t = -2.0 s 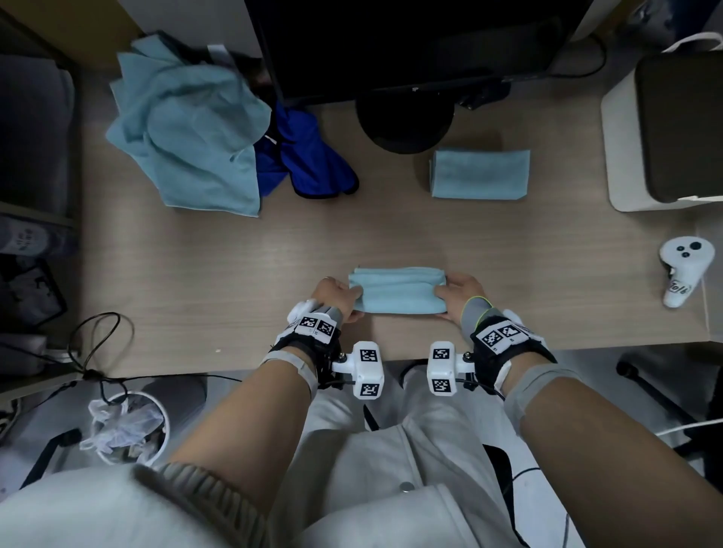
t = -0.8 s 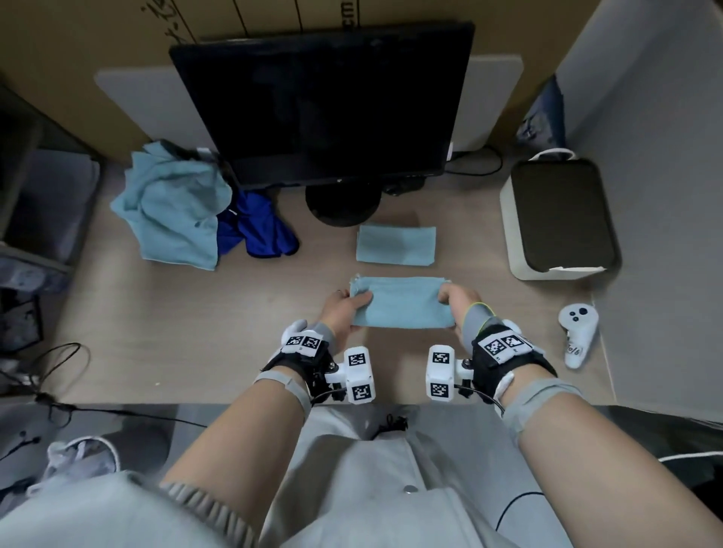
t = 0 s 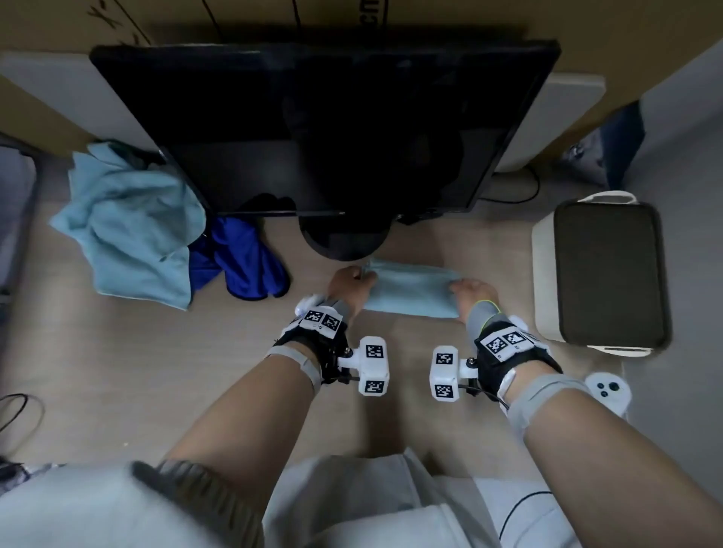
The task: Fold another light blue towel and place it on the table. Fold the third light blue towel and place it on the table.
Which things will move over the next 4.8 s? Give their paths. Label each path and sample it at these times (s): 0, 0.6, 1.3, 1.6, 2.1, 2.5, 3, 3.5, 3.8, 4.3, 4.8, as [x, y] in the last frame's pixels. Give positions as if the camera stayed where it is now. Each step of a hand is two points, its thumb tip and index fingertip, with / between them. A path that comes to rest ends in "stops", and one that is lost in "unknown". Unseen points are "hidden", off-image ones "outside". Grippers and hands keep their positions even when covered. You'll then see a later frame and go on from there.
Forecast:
light blue towel: [133, 229] [133, 229] [133, 229] [133, 229] [133, 229] [133, 229] [115, 252] [233, 326] [284, 364] [262, 359] [242, 363]
left hand: [370, 275]/[365, 290] [370, 272]/[365, 282] [368, 295]/[375, 288] [318, 341]/[321, 336] [207, 346]/[212, 346] [126, 341]/[126, 345] [126, 289]/[105, 278] [245, 353]/[251, 351] [279, 408]/[266, 376] [121, 366]/[121, 360] [48, 336]/[61, 359]
right hand: [451, 284]/[452, 289] [442, 278]/[441, 292] [450, 310]/[438, 300] [397, 352]/[383, 343] [273, 313]/[265, 315] [142, 279]/[143, 246] [140, 280]/[131, 266] [257, 351]/[251, 334] [287, 377]/[285, 383] [298, 356]/[300, 353] [319, 375]/[330, 386]

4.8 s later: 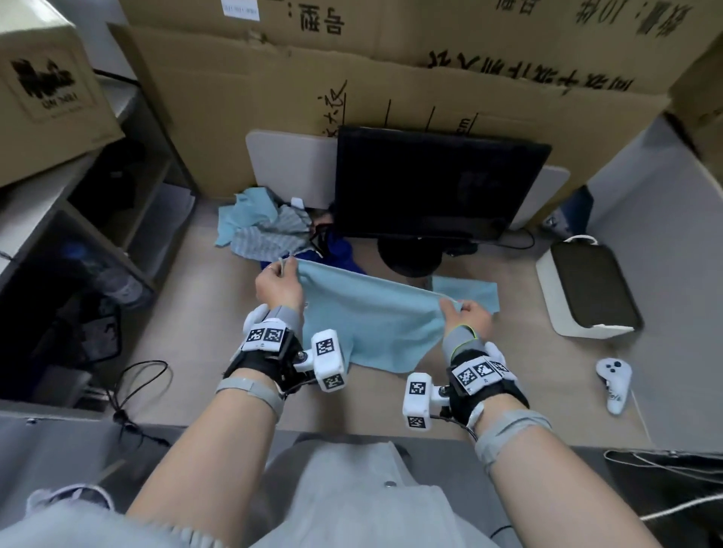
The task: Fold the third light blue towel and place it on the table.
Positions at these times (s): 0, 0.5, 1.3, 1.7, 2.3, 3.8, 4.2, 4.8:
light blue towel: [371, 316] [384, 203] [379, 344] [376, 338] [369, 333] [372, 348] [373, 361] [389, 365]
left hand: [290, 259]/[293, 274] [318, 131]/[325, 139] [310, 344]/[321, 356] [307, 321]/[313, 329] [301, 313]/[306, 322] [313, 320]/[298, 323] [330, 359]/[301, 369] [323, 392]/[315, 381]
right hand: [445, 300]/[452, 308] [485, 184]/[484, 184] [462, 340]/[452, 351] [441, 315]/[438, 318] [420, 291]/[420, 295] [426, 310]/[439, 332] [427, 343]/[430, 358] [447, 347]/[448, 359]

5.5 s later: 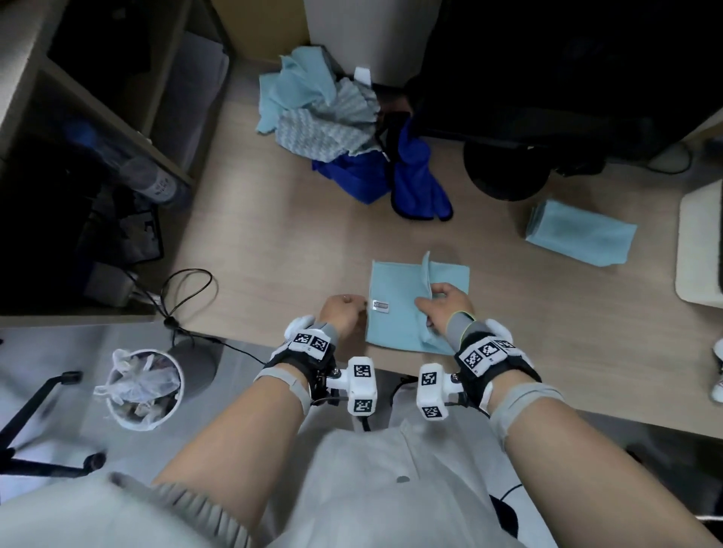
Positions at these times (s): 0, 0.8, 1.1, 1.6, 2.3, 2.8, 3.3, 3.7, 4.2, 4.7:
light blue towel: [413, 305] [399, 300] [407, 304] [409, 306] [425, 313] [431, 314] [434, 313] [448, 310] [448, 304] [433, 296]
left hand: [365, 307]/[372, 310] [373, 293]/[375, 296] [374, 311]/[373, 304] [365, 313]/[362, 306] [393, 309]/[381, 303] [398, 324]/[393, 320] [389, 322]/[409, 319] [396, 328]/[409, 325] [408, 303]/[397, 317] [401, 297]/[394, 303]
right hand: [417, 300]/[424, 291] [414, 292]/[411, 288] [431, 313]/[436, 304] [422, 314]/[429, 324] [452, 327]/[450, 325] [462, 333]/[457, 327] [479, 343]/[459, 326] [477, 325]/[476, 331] [476, 302]/[477, 321] [464, 298]/[470, 317]

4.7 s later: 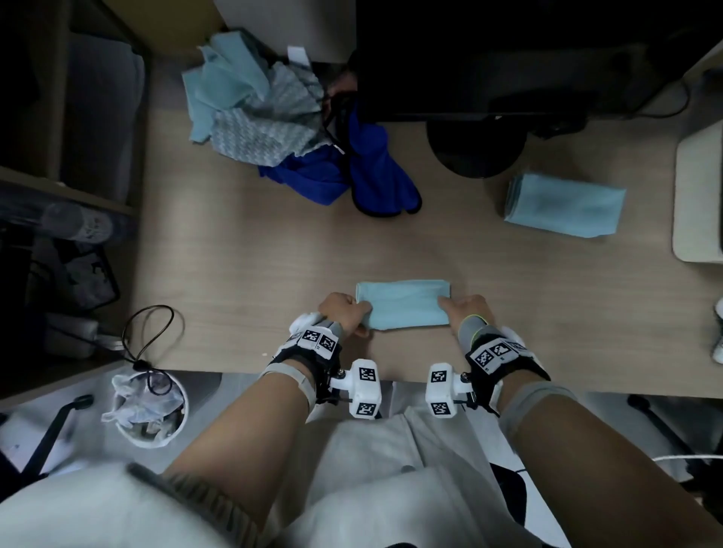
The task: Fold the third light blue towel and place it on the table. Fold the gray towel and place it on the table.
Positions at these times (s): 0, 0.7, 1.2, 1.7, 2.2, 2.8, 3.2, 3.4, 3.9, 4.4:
light blue towel: [403, 304] [399, 295] [475, 273] [582, 218] [568, 203] [579, 199] [585, 200] [578, 202] stops
left hand: [371, 306]/[365, 315] [365, 293]/[362, 304] [448, 269]/[435, 265] [582, 196]/[549, 202] [544, 180]/[546, 190] [558, 161]/[562, 165] [573, 199]/[589, 194] [562, 194]/[574, 185] [401, 218]/[397, 213] [260, 213]/[260, 214]
right hand: [438, 298]/[448, 316] [419, 284]/[420, 280] [509, 268]/[509, 266] [649, 201]/[630, 212] [624, 190]/[615, 209] [636, 171]/[645, 193] [615, 191]/[607, 192] [618, 182]/[617, 179] [484, 207]/[474, 203] [303, 167]/[294, 156]

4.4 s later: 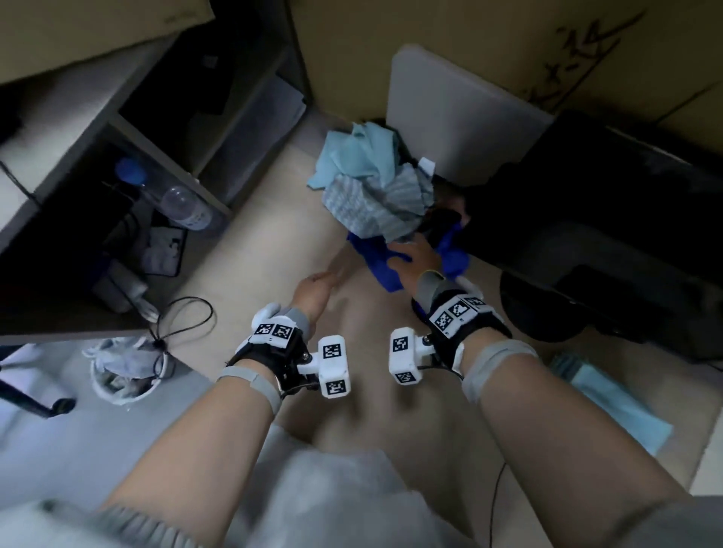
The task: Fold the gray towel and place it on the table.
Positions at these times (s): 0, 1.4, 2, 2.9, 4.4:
gray patterned towel: [378, 203] [470, 381] [478, 461] [450, 410] [391, 424]
left hand: [337, 279]/[334, 275] [507, 380]/[491, 373] [467, 447]/[452, 456] [385, 375]/[384, 371] [330, 374]/[332, 370]
right hand: [392, 260]/[388, 245] [520, 358]/[520, 359] [517, 515]/[523, 505] [582, 485]/[582, 489] [472, 479]/[468, 475]

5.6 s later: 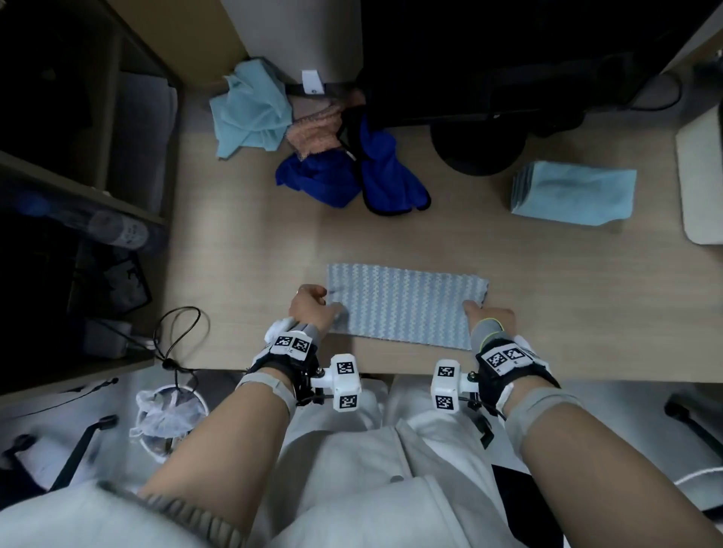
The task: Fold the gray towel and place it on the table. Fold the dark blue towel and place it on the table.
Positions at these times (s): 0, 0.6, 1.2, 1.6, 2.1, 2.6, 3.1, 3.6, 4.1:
gray patterned towel: [404, 305] [405, 317] [361, 314] [360, 305] [359, 315] [361, 314] [403, 304] [549, 254] [563, 242]
left hand: [338, 304]/[325, 293] [339, 342]/[326, 323] [330, 303]/[338, 313] [318, 300]/[323, 313] [336, 310]/[338, 315] [325, 323]/[325, 316] [372, 303]/[371, 306] [549, 248]/[525, 260] [454, 228]/[456, 239]
right hand: [463, 299]/[476, 322] [448, 329]/[468, 331] [368, 314]/[375, 298] [327, 321]/[337, 302] [370, 297]/[366, 298] [378, 311]/[398, 302] [413, 300]/[430, 296] [566, 247]/[580, 253] [492, 236]/[495, 240]

